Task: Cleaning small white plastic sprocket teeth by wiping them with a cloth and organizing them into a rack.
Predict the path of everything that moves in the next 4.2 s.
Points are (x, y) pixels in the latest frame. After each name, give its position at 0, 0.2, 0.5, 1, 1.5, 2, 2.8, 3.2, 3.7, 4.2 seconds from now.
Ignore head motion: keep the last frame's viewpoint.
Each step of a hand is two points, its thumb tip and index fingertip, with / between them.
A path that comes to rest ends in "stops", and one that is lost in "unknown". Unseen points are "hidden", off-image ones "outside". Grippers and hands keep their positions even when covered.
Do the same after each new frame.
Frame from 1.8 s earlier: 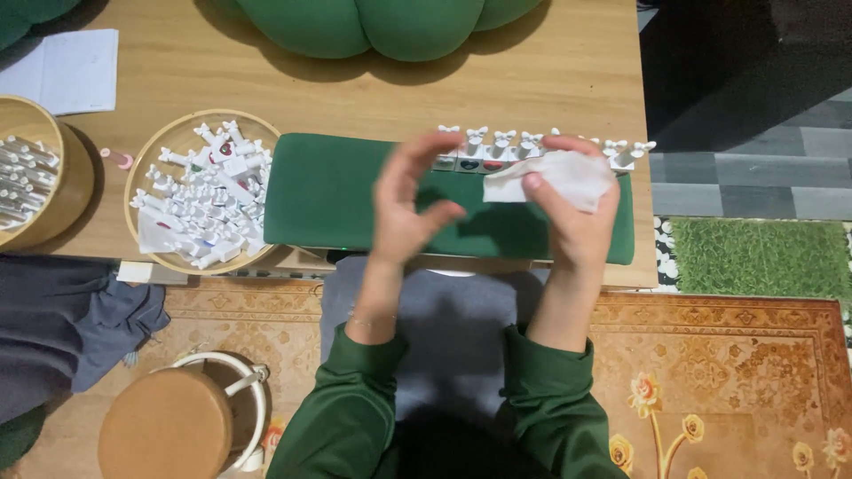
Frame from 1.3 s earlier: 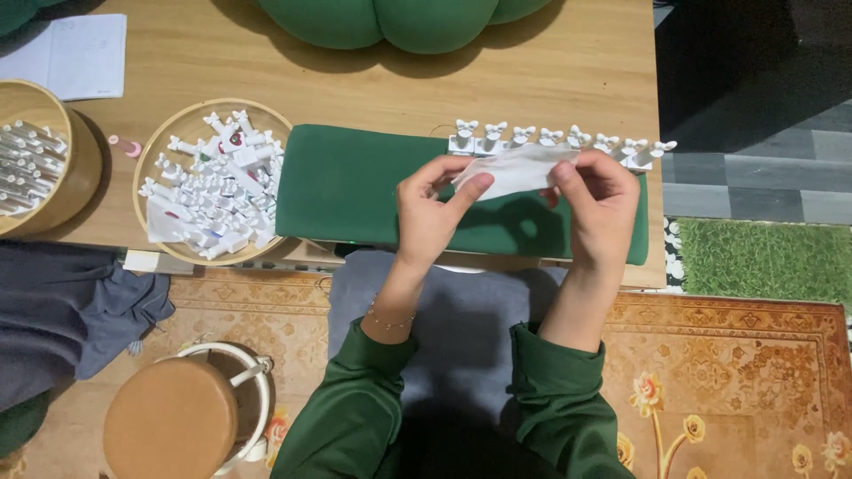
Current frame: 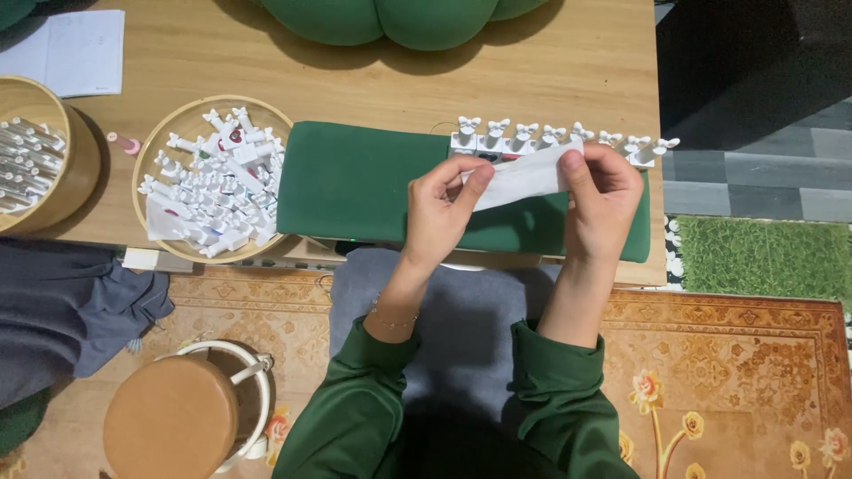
white wiping cloth: (522, 178) (519, 178) (520, 177) (511, 165) (511, 163) (509, 165) (545, 163) (555, 155) (603, 155) (588, 182)
left hand: (489, 169)/(491, 166) (489, 170)/(493, 163) (501, 172)/(500, 179) (482, 172)/(483, 182) (485, 167)/(488, 177) (504, 192)/(496, 173) (512, 193)/(503, 176) (513, 196)/(502, 183) (331, 217)/(336, 211) (242, 231)/(184, 196)
right hand: (571, 152)/(566, 156) (565, 150)/(562, 157) (575, 167)/(560, 154) (551, 173)/(518, 126) (549, 168)/(527, 125) (523, 164)/(495, 148) (558, 166)/(564, 137) (583, 152)/(558, 134) (616, 154)/(608, 124) (597, 179)/(590, 140)

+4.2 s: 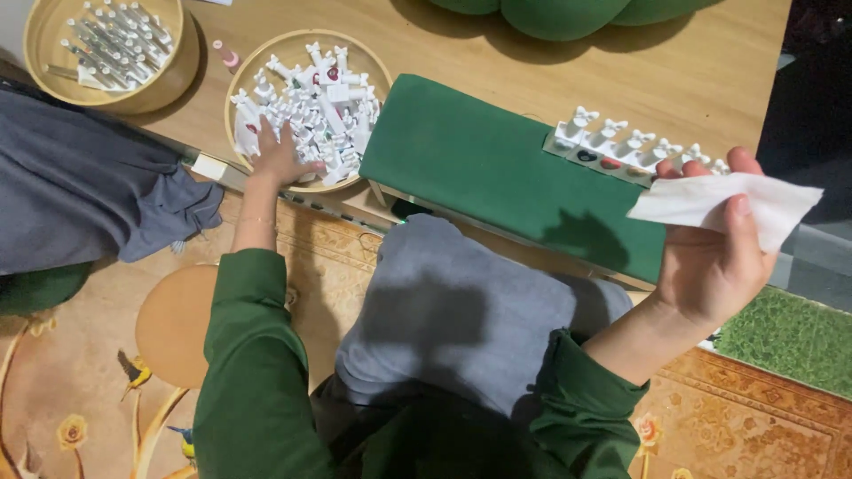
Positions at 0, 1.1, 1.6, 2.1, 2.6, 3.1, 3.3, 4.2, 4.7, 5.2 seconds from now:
white wiping cloth: (723, 202) (711, 198) (716, 199) (664, 190) (716, 227) (716, 215) (694, 209) (581, 202) (577, 196) (575, 211)
white nail polish bottle with teal heart: hidden hidden hidden (551, 186) (592, 178) (658, 191) (643, 180) (605, 165) (602, 164) (606, 173)
left hand: (324, 166)/(281, 118) (295, 132)/(298, 130) (263, 64)/(262, 76) (573, 115)/(580, 136) (624, 82)/(639, 132) (700, 119)/(680, 152) (676, 107)/(673, 135) (644, 97)/(622, 146) (631, 102)/(616, 152) (610, 114)/(606, 166)
right hand: (738, 201)/(739, 161) (727, 192)/(726, 164) (732, 192)/(733, 165) (679, 183)/(668, 152) (738, 220)/(737, 187) (725, 216)/(723, 179) (774, 257)/(688, 192) (583, 201)/(599, 171) (586, 189)/(596, 170) (582, 201)/(599, 182)

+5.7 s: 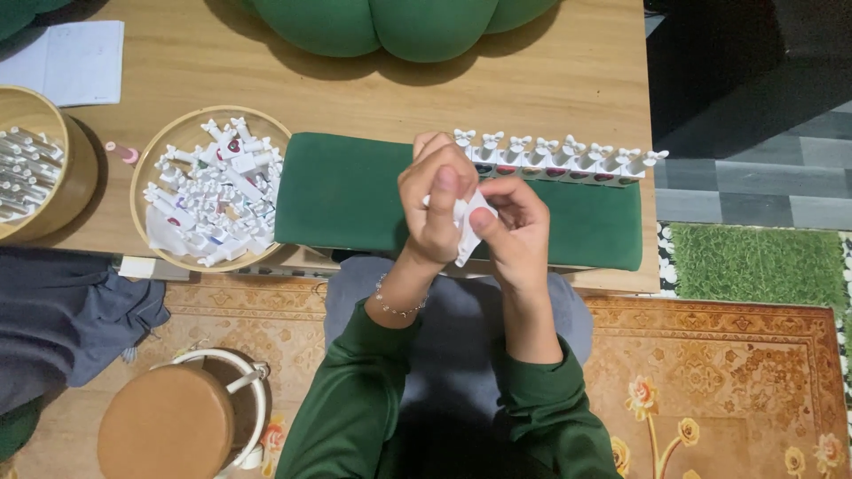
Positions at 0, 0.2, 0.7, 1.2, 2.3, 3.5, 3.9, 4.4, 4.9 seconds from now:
white wiping cloth: (471, 226) (457, 229) (475, 235) (499, 232) (469, 222) (481, 236) (485, 212) (469, 214) (464, 200)
white nail polish bottle with teal heart: (458, 213) (435, 203) (457, 214) (483, 223) (438, 215) (445, 230) (449, 212) (442, 201) (429, 190)
left hand: (443, 171)/(464, 205) (391, 159)/(431, 194) (421, 177)/(460, 210) (458, 189)/(481, 218) (368, 197)/(427, 209) (377, 202)/(438, 224) (392, 179)/(446, 205) (383, 154)/(437, 188) (378, 133)/(423, 173)
right hand: (472, 211)/(476, 191) (458, 216)/(465, 196) (481, 218)/(489, 211) (497, 220)/(498, 215) (459, 237)/(463, 198) (475, 252)/(474, 225) (473, 220)/(484, 215) (451, 230)/(471, 195) (460, 205)/(459, 199)

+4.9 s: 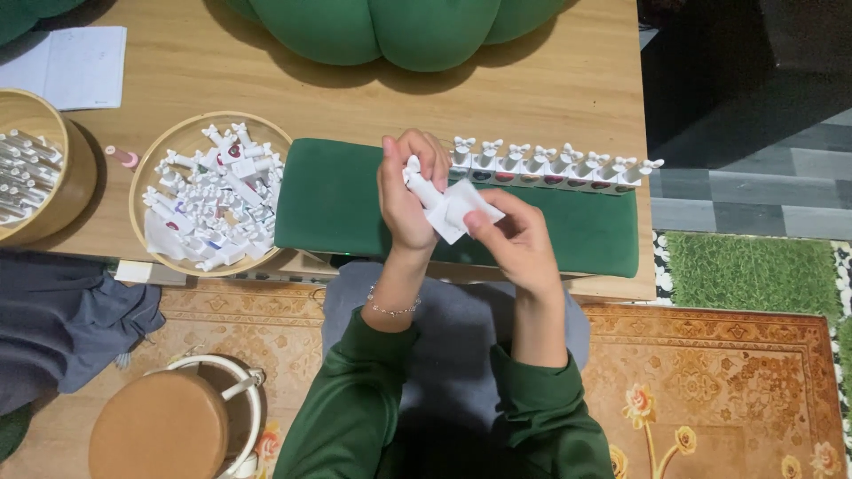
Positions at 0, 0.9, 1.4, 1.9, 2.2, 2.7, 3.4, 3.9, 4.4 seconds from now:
white wiping cloth: (466, 209) (464, 226) (499, 204) (500, 208) (493, 218) (481, 208) (500, 218) (511, 220) (503, 212)
white nail polish bottle with teal heart: (433, 198) (440, 208) (476, 201) (476, 203) (480, 207) (464, 198) (485, 212) (496, 217) (488, 206)
left hand: (384, 142)/(427, 181) (409, 154)/(441, 193) (474, 190)/(472, 144) (480, 183)/(456, 159) (497, 185)/(467, 167) (464, 165)/(439, 158) (491, 197)/(470, 181) (511, 211)/(487, 189) (494, 183)/(475, 168)
right hand: (462, 213)/(461, 207) (447, 239)/(461, 202) (506, 204)/(478, 183) (515, 207)/(473, 185) (501, 208)/(468, 187) (496, 204)/(459, 187) (508, 223)/(481, 197) (516, 226)/(491, 204) (511, 219)/(483, 200)

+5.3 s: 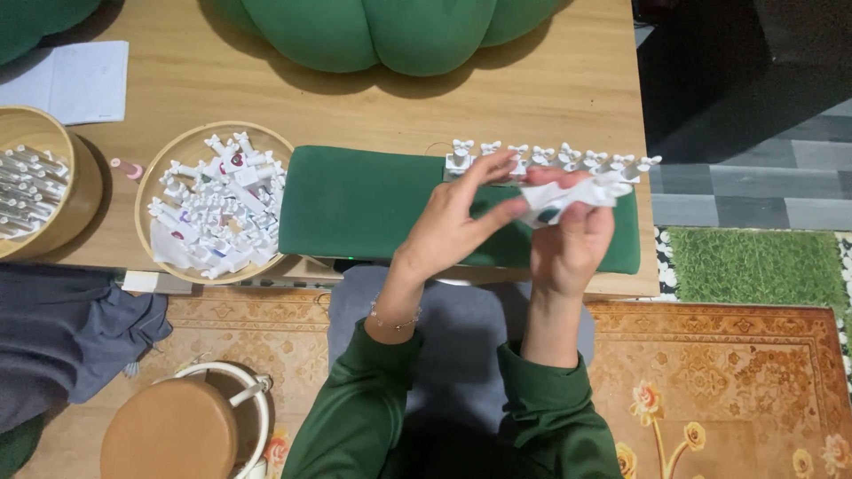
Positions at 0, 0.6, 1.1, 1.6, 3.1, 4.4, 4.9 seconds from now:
white wiping cloth: (566, 200) (571, 207) (585, 210) (572, 195) (627, 206) (614, 192) (631, 201)
white nail polish bottle with teal heart: (566, 205) (555, 214) (573, 218) (558, 210) (570, 224) (560, 215) (570, 226)
left hand: (523, 203)/(516, 155) (520, 205)/(512, 225) (572, 239)/(539, 228) (530, 219)/(509, 221) (552, 248)/(524, 236) (544, 241)/(516, 230) (554, 253)/(526, 239)
right hand: (576, 205)/(562, 184) (579, 217)/(565, 198) (629, 205)/(593, 202) (578, 212)/(566, 187) (643, 207)/(619, 199) (623, 205)/(617, 180) (639, 209)/(626, 190)

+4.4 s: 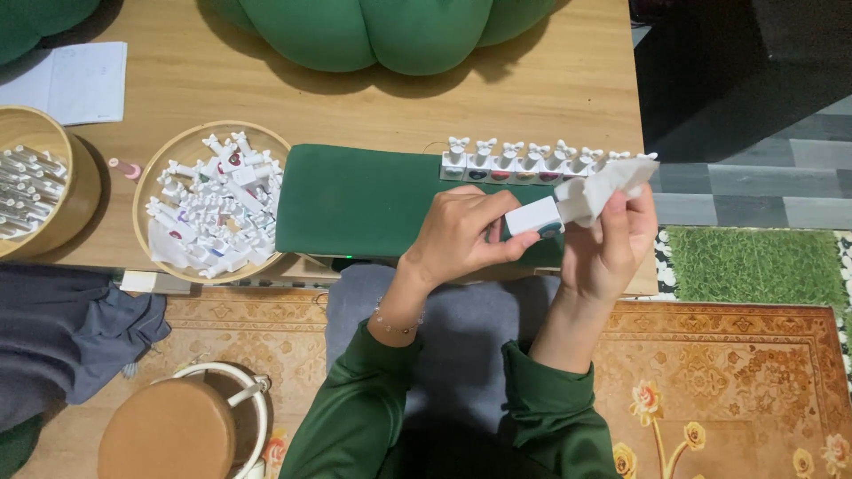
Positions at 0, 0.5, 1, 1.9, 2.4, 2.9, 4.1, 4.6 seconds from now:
white wiping cloth: (610, 188) (627, 196) (604, 197) (581, 225) (520, 277) (484, 274) (495, 234) (492, 217)
white nail polish bottle with teal heart: (555, 210) (565, 221) (552, 207) (542, 205) (559, 229) (503, 226) (481, 205) (468, 205)
left hand: (539, 236)/(511, 226) (550, 248)/(522, 234) (535, 236)/(514, 219) (505, 212)/(518, 228) (518, 227)/(549, 219) (529, 239)/(525, 196) (498, 209)/(501, 198) (478, 213)/(486, 200)
right hand: (618, 200)/(613, 175) (635, 204)/(622, 185) (617, 199)/(603, 197) (585, 230)/(586, 200) (539, 262)/(543, 210) (499, 238)/(516, 210) (497, 220)/(532, 203) (480, 226)/(504, 194)

